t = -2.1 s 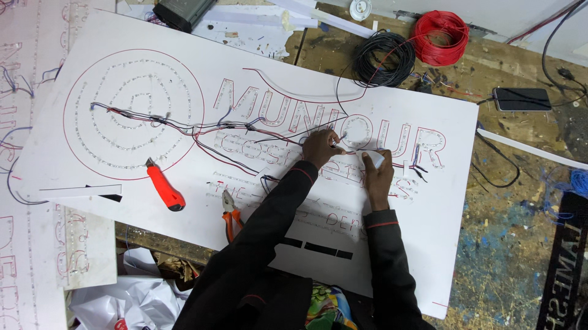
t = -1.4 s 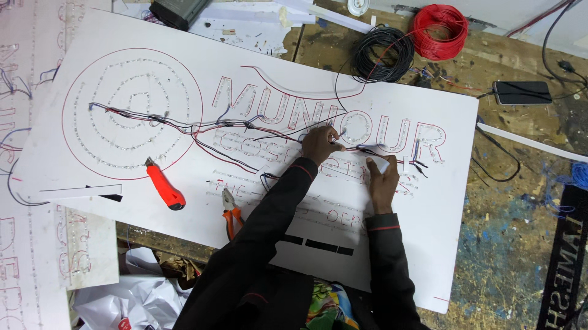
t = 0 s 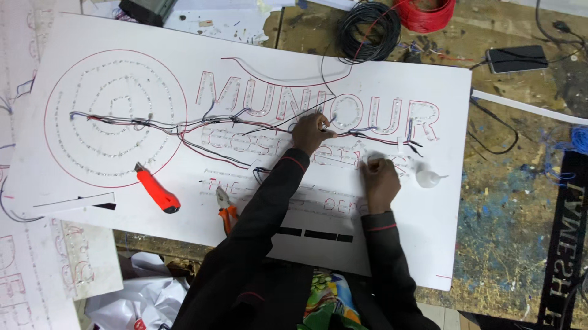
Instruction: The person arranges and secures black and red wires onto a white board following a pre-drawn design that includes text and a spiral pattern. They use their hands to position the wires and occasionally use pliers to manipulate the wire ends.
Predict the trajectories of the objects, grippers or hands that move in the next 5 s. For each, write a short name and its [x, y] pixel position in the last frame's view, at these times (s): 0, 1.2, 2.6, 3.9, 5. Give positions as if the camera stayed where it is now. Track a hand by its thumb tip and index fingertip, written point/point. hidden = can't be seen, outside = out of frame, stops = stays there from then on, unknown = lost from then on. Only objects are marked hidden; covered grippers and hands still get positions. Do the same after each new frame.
short white strip: [365, 160] [341, 142] [342, 132] [341, 132] hidden
left hand: [342, 137]/[334, 126] [339, 134]/[331, 124] [347, 129]/[334, 126] [345, 131]/[346, 126] [348, 132]/[341, 126]
right hand: [360, 166]/[370, 168] [339, 152]/[348, 153] [343, 143]/[342, 140] [340, 139]/[342, 131] [340, 141]/[340, 134]

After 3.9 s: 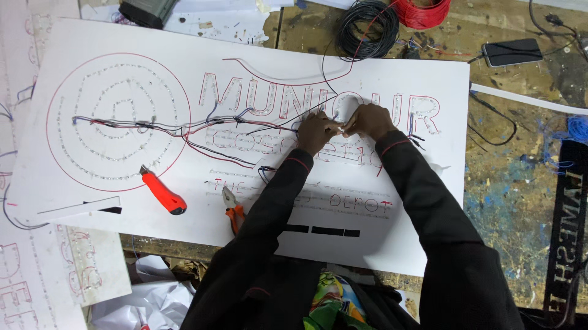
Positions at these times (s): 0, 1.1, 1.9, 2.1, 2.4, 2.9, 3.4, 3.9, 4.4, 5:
loose length of red wire: [280, 84] [280, 84] [280, 84] [278, 81] hidden hidden hidden [330, 6] stops
loose length of black wire: [334, 93] [334, 93] [334, 93] [324, 72] [285, 51] [277, 41] [270, 30] [262, 19] stops
left hand: [345, 128]/[347, 123] [349, 129]/[341, 123] [349, 134]/[342, 132] [349, 133]/[345, 133] [354, 130]/[347, 134] [351, 131]/[347, 133] [358, 122]/[354, 128] [355, 133]/[343, 132] [352, 136]/[345, 128] [359, 135]/[347, 128]
right hand: [341, 136]/[343, 128] [341, 138]/[341, 131] [354, 116]/[362, 102] [320, 99]/[320, 73] [307, 30]/[314, 33] outside [294, 47]/[307, 12] [350, 154]/[348, 148] [342, 158]/[345, 141] [343, 170]/[351, 156]

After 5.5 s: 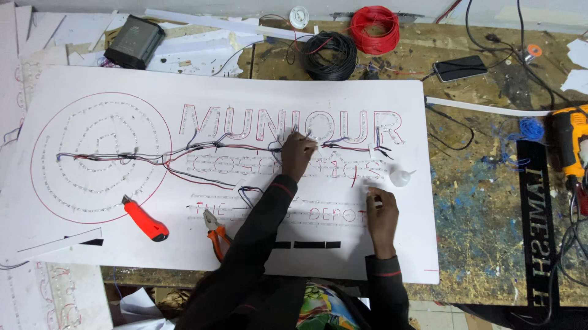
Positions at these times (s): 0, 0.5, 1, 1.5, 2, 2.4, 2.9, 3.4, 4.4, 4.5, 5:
short white strip: hidden hidden [324, 186] [297, 190] [315, 155] [307, 146] [305, 154] [303, 153] [294, 145] stops
left hand: [325, 144]/[320, 140] [275, 173]/[273, 170] [316, 186]/[315, 185] [297, 185]/[295, 193] [303, 145]/[302, 136] [301, 141]/[300, 141] [297, 135]/[293, 138] [295, 138]/[293, 136] [290, 148]/[287, 139] [288, 147]/[285, 133] [271, 144]/[272, 141]
right hand: [370, 199]/[370, 192] [324, 190]/[335, 186] [324, 192]/[325, 189] [301, 197]/[303, 200] [315, 163]/[316, 161] [302, 149]/[304, 143] [299, 158]/[300, 146] [299, 158]/[299, 146] [286, 153]/[288, 148] stops

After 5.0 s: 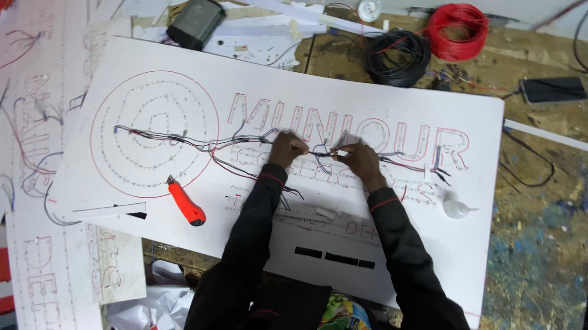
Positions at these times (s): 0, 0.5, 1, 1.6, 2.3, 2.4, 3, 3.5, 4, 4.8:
small white glue bottle: [456, 207] [456, 207] [456, 207] [456, 207] [456, 207] [456, 207] [456, 207] [456, 207] [418, 187] [330, 155]
short white strip: [342, 153] [341, 153] [332, 160] [326, 160] [323, 161] [324, 160] [324, 162] hidden hidden hidden
left hand: [316, 148]/[318, 144] [314, 148]/[317, 148] [313, 148]/[316, 150] [305, 146]/[306, 142] [316, 152]/[313, 149] [315, 147]/[313, 149] [304, 153]/[316, 156] [315, 149]/[318, 147] [315, 148]/[313, 148] [306, 145]/[309, 146]
right hand: [329, 159]/[332, 152] [332, 161]/[333, 152] [321, 162]/[328, 157] [317, 164]/[326, 165] [316, 164]/[325, 164] [317, 165]/[325, 164] [317, 164]/[325, 163] [357, 194]/[372, 183] [408, 184]/[427, 181] [322, 149]/[332, 149]

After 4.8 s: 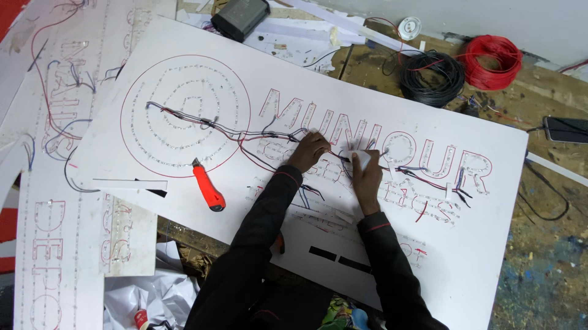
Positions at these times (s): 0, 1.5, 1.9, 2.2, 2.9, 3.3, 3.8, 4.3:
small white glue bottle: [362, 159] [357, 166] [365, 154] [391, 161] [416, 199] stops
short white strip: hidden hidden hidden hidden hidden [347, 189] [336, 149] [339, 147]
left hand: [340, 147]/[342, 148] [342, 149]/[343, 144] [343, 152]/[346, 141] [342, 153]/[346, 141] [348, 173]/[356, 167] [351, 189]/[348, 191] [333, 146]/[338, 146] [343, 154]/[345, 149]
right hand: [356, 152]/[364, 154] [348, 159]/[358, 160] [354, 144]/[366, 144] [392, 146]/[402, 147] [422, 218]/[439, 211] [353, 197]/[354, 190] [338, 144]/[339, 141] [339, 145]/[340, 138]

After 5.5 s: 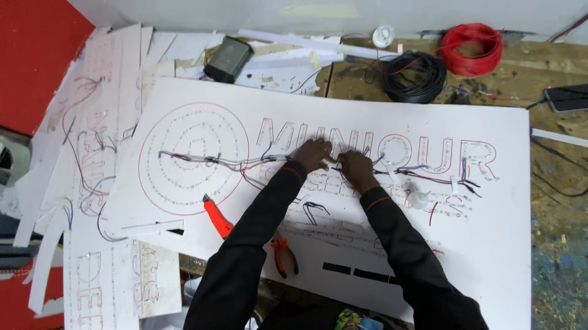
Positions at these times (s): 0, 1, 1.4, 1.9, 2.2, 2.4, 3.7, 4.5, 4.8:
bundle of red, black and blue wires: [317, 161] [313, 160] [309, 159] [300, 164] [299, 160] [301, 161] [306, 161] [301, 158] [296, 159]
left hand: [338, 175]/[337, 157] [334, 177]/[338, 163] [334, 176]/[336, 160] [334, 172]/[339, 164] [332, 173]/[335, 163] [333, 173]/[334, 164] [286, 154]/[289, 152] [280, 158]/[284, 158] [279, 163]/[280, 132]
right hand: [338, 161]/[334, 157] [347, 179]/[351, 176] [343, 179]/[341, 177] [342, 178]/[343, 177] [336, 180]/[336, 178] [337, 180]/[338, 177] [331, 199]/[331, 196] [277, 164]/[282, 171] [283, 167]/[289, 171]

